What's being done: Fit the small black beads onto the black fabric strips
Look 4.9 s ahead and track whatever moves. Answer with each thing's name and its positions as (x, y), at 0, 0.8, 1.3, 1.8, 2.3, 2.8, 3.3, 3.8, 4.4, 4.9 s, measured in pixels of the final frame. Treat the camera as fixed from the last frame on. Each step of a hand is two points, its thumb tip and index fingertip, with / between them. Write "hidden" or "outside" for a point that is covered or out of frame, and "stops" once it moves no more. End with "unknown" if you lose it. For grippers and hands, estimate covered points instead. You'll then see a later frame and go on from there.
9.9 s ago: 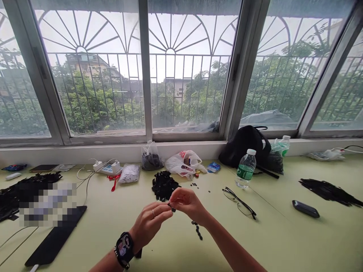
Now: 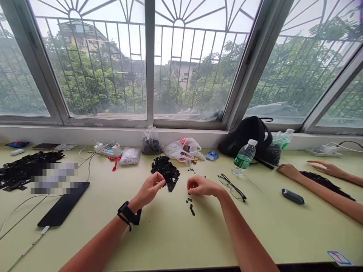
black fabric strip: (165, 184) (165, 185) (170, 188) (169, 186) (166, 190) (168, 188) (168, 198) (168, 198) (169, 198) (162, 197)
small black bead: hidden (184, 200) (167, 199) (167, 199) (167, 199) (167, 199) hidden hidden hidden hidden
left hand: (166, 182)/(165, 185) (168, 184)/(167, 184) (170, 186)/(169, 187) (167, 180)/(167, 184) (171, 186)/(172, 186) (169, 188)/(166, 195) (168, 197)/(163, 202) (165, 198)/(165, 197) (168, 200)/(166, 200) (171, 190)/(172, 191)
right hand: (190, 194)/(190, 194) (186, 199)/(186, 199) (169, 197)/(169, 192) (169, 188)/(169, 186) (171, 186)/(168, 183) (168, 188)/(169, 189) (172, 200)/(170, 194) (172, 200)/(170, 196) (183, 200)/(183, 198) (185, 203)/(184, 201)

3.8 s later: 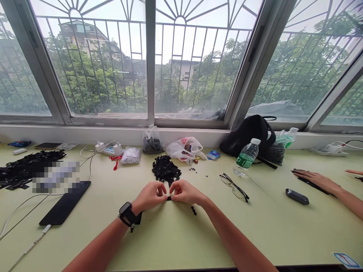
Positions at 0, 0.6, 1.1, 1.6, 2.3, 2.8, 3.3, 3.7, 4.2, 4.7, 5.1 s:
small black bead: (186, 200) (186, 200) (184, 200) (182, 202) (172, 189) hidden hidden hidden hidden hidden hidden
left hand: (167, 197)/(166, 197) (169, 199)/(168, 200) (172, 190)/(173, 191) (171, 192)/(173, 191) (170, 191)/(173, 190) (171, 190)/(173, 187) (171, 189)/(171, 183) (169, 183)/(170, 182) (167, 182)/(167, 181) (166, 183)/(165, 181) (167, 184)/(164, 181)
right hand: (174, 200)/(171, 196) (185, 200)/(184, 197) (186, 203)/(185, 200) (185, 203)/(184, 202) (173, 193)/(175, 194) (168, 187)/(170, 188) (168, 187)/(170, 187) (169, 185)/(170, 185) (168, 186)/(168, 187) (168, 187)/(165, 187) (169, 188)/(165, 190)

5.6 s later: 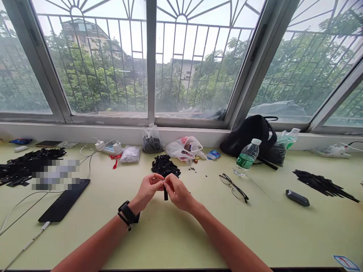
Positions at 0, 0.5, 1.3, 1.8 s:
right hand: (167, 185)/(166, 186) (167, 182)/(168, 184) (167, 180)/(165, 177) (166, 183)/(166, 181)

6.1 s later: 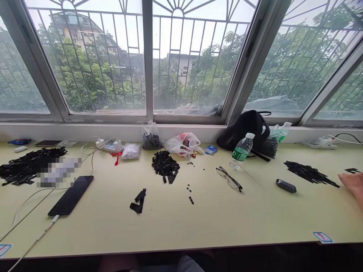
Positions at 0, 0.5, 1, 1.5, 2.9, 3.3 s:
black fabric strip: (140, 195) (140, 195) (140, 195) (142, 195) (163, 185) (166, 182)
small black bead: (192, 202) (192, 202) (192, 202) (194, 204) hidden (167, 183)

